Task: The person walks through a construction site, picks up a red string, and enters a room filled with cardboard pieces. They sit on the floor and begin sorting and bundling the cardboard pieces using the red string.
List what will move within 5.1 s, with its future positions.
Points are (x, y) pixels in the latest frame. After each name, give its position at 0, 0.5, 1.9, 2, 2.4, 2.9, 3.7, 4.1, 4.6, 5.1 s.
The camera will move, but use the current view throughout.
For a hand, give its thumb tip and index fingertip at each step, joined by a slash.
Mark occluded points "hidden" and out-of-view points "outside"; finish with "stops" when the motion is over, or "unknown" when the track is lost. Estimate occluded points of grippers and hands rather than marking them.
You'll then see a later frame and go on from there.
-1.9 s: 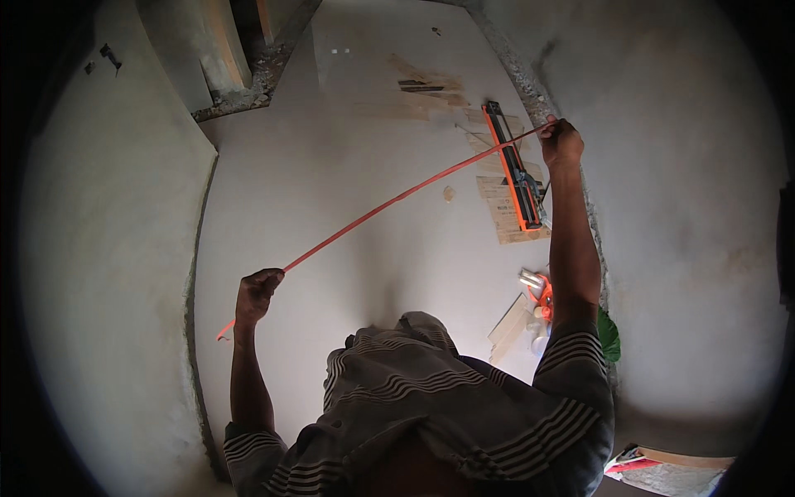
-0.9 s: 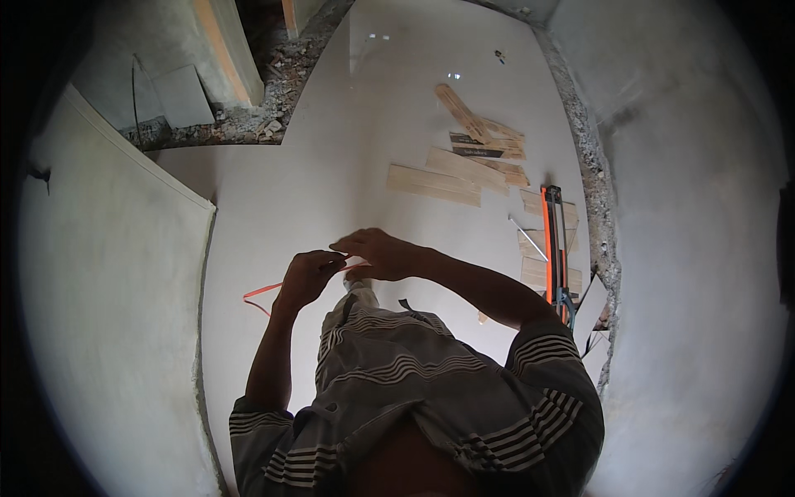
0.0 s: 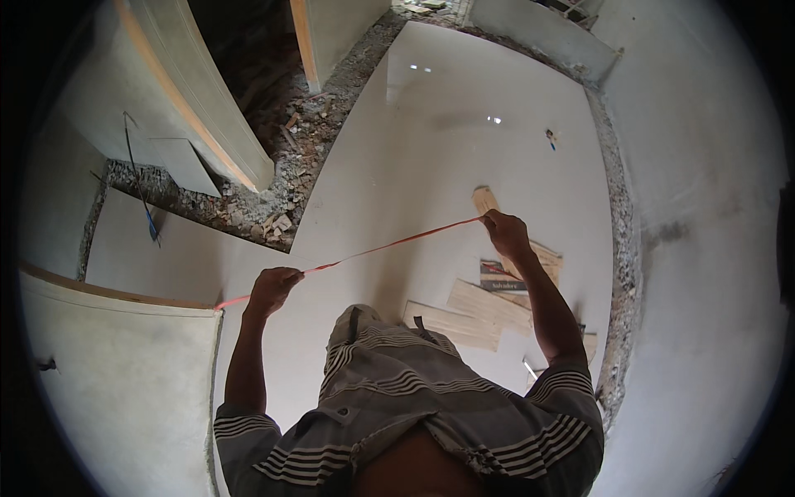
long red plastic strap: (391, 244) (389, 147) (319, 4) (312, 9) (280, 36) (274, 35) (251, 24) (255, 52) (248, 96) (260, 90)
plain wide cardboard strip: hidden hidden hidden hidden (249, 96) (249, 96) (249, 96) (249, 96) (247, 101) (247, 113)
left hand: (301, 277)/(301, 275) (315, 183)/(314, 187) (306, 139)/(306, 144) (303, 141)/(303, 144) (281, 145)/(281, 149) (257, 83)/(258, 87) (247, 66)/(246, 72) (244, 90)/(247, 91) (242, 136)/(246, 141) (235, 136)/(235, 142)
right hand: (481, 221)/(486, 221) (465, 126)/(469, 129) (321, 8)/(317, 11) (314, 12)/(311, 15) (295, 37)/(296, 41) (279, 37)/(284, 41) (256, 22)/(261, 22) (263, 45)/(268, 44) (253, 90)/(250, 91) (252, 98)/(250, 99)

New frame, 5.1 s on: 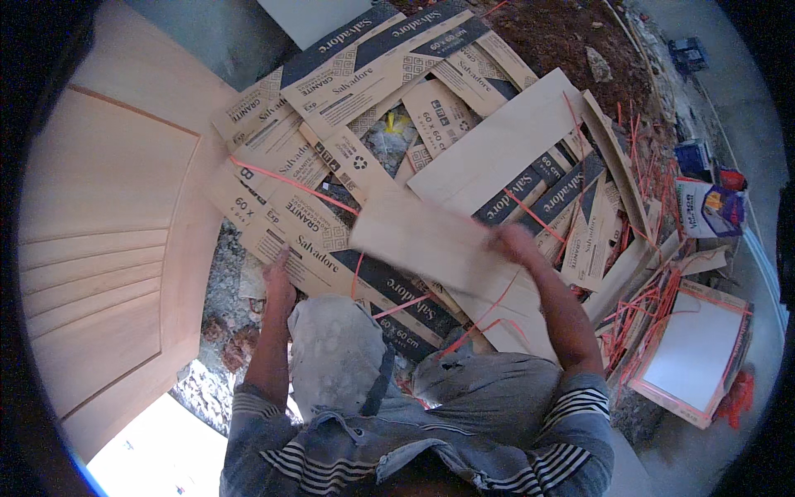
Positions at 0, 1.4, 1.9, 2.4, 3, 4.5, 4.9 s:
long red plastic strap: (512, 281) (527, 149) (462, 135) (388, 133) (159, 243) hidden (484, 261)
bunch of printed cardboard tile-box frames: (311, 186) (197, 182) (177, 177) (151, 186) (227, 51) (335, 56) (377, 21)
plain wide cardboard strip: (429, 242) (457, 197) (670, 489) stops
left hand: (288, 247)/(284, 240) (92, 167)/(94, 159) (69, 170)/(72, 156) unknown
right hand: (491, 249)/(496, 238) (507, 174)/(516, 168) (444, 172)/(473, 146) (405, 156)/(424, 125) (235, 189)/(236, 105) (672, 135)/(663, 123) (625, 170)/(608, 161)

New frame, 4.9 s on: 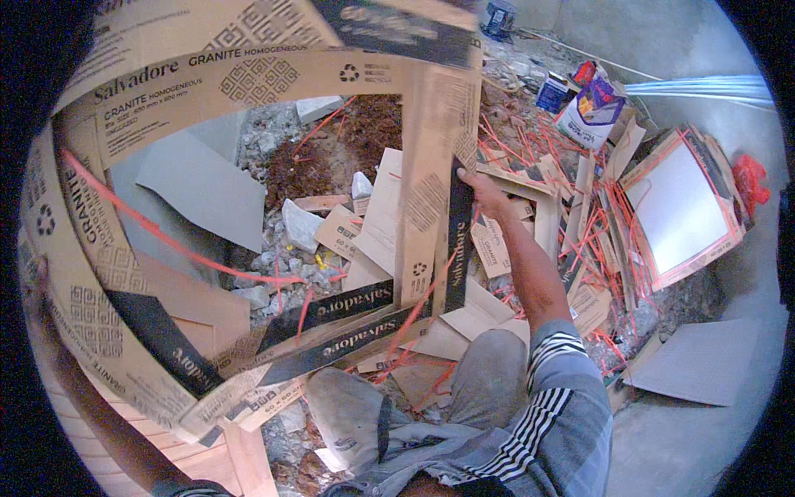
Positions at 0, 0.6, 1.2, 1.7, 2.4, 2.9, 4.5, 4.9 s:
long red plastic strap: (420, 302) (344, 293) (238, 275) (279, 245) (601, 153) (651, 234) hidden hidden
bunch of printed cardboard tile-box frames: (261, 211) (275, 184) (264, 174) (224, 205) (228, 218) (202, 237) (232, 274) (232, 297)
plain wide cardboard strip: (475, 311) (475, 311) (475, 311) (475, 311) (475, 311) (475, 311) (430, 275) (433, 225)
left hand: (41, 259)/(43, 250) (248, 173)/(232, 165) (248, 201)/(244, 192) (201, 224)/(192, 220) (168, 209)/(172, 211) (140, 209)/(138, 208) (136, 245)/(126, 240) (141, 268)/(133, 264)
right hand: (458, 173)/(448, 177) (332, 188)/(340, 174) (270, 274)/(279, 258) (301, 260)/(304, 246) (575, 171)/(567, 174) (662, 246)/(677, 233) (468, 317)/(478, 294) (475, 267)/(481, 262)

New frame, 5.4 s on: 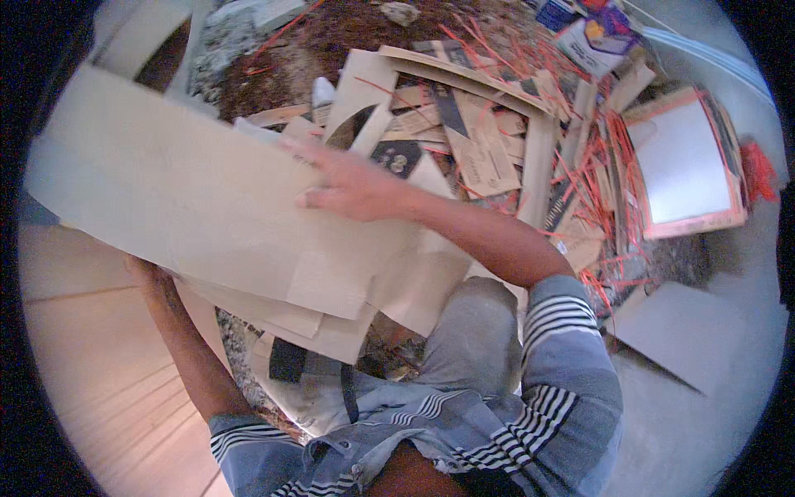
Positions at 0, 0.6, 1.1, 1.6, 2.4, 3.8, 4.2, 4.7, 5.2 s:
bunch of printed cardboard tile-box frames: (255, 304) (281, 221) (265, 213) (260, 224) (239, 193) (285, 213) (283, 212) (285, 207) (288, 206)
plain wide cardboard strip: (199, 199) (250, 224) (282, 218) (281, 238) (246, 212) (291, 233) (291, 231) (296, 233) (294, 226)
square cardboard frame with plain inner side: (441, 155) (441, 155) (441, 155) (414, 160) (473, 115) (364, 179) (372, 177) (377, 172) (382, 170)
curved red plastic strap: hidden hidden (368, 93) (368, 93) (368, 93) (368, 93) (368, 93) (516, 176) (752, 264)
left hand: (137, 196)/(139, 189) (192, 235)/(198, 229) (240, 224)/(251, 219) (278, 241)/(269, 241) (228, 221)/(224, 213) (281, 219)/(270, 215) (275, 219)/(267, 218) (275, 217)/(265, 212) (277, 219)/(272, 217)
right hand: (306, 201)/(286, 150) (331, 246)/(318, 220) (344, 248)/(343, 231) (341, 201)/(359, 185) outside (426, 168)/(440, 162) (511, 216)/(522, 201) (509, 180)/(512, 176) (712, 264)/(712, 269)

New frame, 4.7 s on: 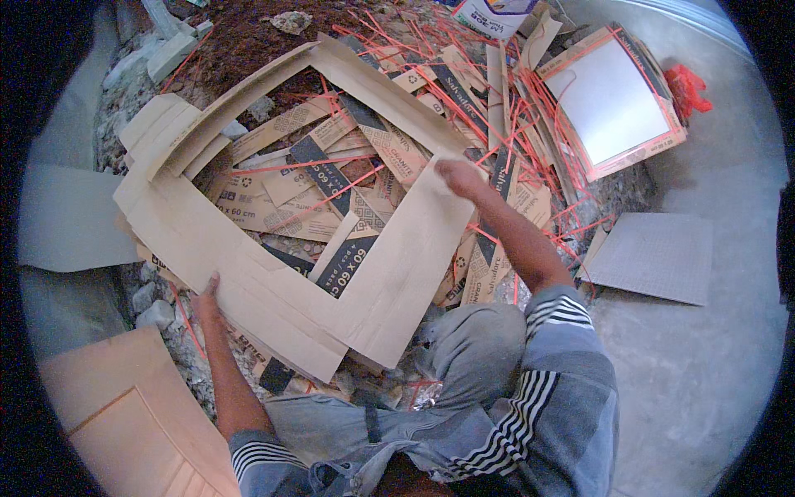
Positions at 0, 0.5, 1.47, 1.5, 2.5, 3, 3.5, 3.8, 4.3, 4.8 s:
bunch of printed cardboard tile-box frames: (224, 261) (227, 258) (227, 256) (228, 259) (226, 255) (224, 245) (219, 252) (218, 258) (200, 263) (205, 267)
square cardboard frame with plain inner side: (304, 199) (309, 194) (328, 184) (321, 184) (291, 221) (291, 225) (273, 255) (263, 265) (259, 280) (252, 296)
curved red plastic strap: (447, 159) (715, 178) hidden hidden hidden hidden hidden hidden hidden hidden
left hand: (216, 275)/(205, 272) (219, 276)/(214, 275) (218, 276)/(209, 274) (219, 275)/(209, 274) (220, 268)/(210, 270) (217, 261)/(204, 262) (177, 260)/(199, 251) (181, 270)/(201, 258) (279, 287)/(213, 245) (293, 331)/(225, 300)
right hand: (442, 166)/(444, 161) (668, 188)/(669, 192) (509, 126)/(505, 107) (499, 131)/(496, 104) (347, 234)/(350, 199) (325, 312)/(293, 289) (358, 320)/(331, 302) (362, 263)/(355, 237) (334, 276)/(324, 249) (392, 332)/(364, 328)

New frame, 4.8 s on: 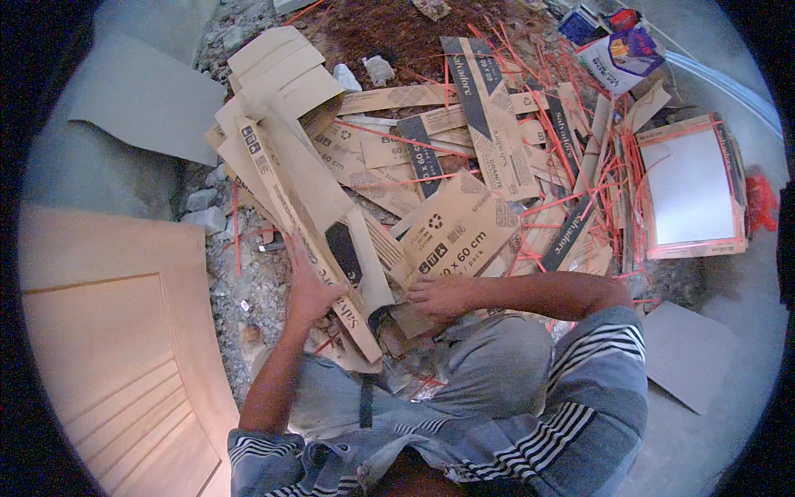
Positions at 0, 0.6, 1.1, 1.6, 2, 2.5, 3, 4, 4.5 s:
bunch of printed cardboard tile-box frames: (283, 193) (288, 184) (284, 170) (283, 163) (279, 156) (272, 168) (288, 157) (276, 170) (285, 174)
square cardboard frame with plain inner side: (317, 236) (350, 235) (326, 229) (326, 228) (325, 222) (316, 225) (324, 239) hidden hidden
folded black and brown Salvadore cardboard: (489, 118) (489, 118) (489, 118) (489, 118) (487, 117) (452, 122) (356, 207) (338, 227) (338, 223)
L-shaped printed cardboard strip: (422, 128) (422, 128) (422, 128) (422, 128) (422, 128) (422, 128) (422, 128) (431, 121) (462, 112)
left hand: (342, 283)/(291, 230) (367, 238)/(335, 222) (330, 251)/(325, 248) (341, 243)/(307, 250) (327, 244)/(289, 262) (320, 252)/(285, 256) (320, 242)/(283, 238) (323, 243)/(309, 242) (327, 239)/(307, 236)
right hand: (430, 320)/(406, 307) (503, 241)/(515, 215) (294, 237)/(314, 212) (343, 196)/(345, 189) (496, 157)/(520, 147) (452, 197)/(454, 184) (382, 272)/(384, 236) (407, 135)/(427, 130) (454, 125)/(452, 128)

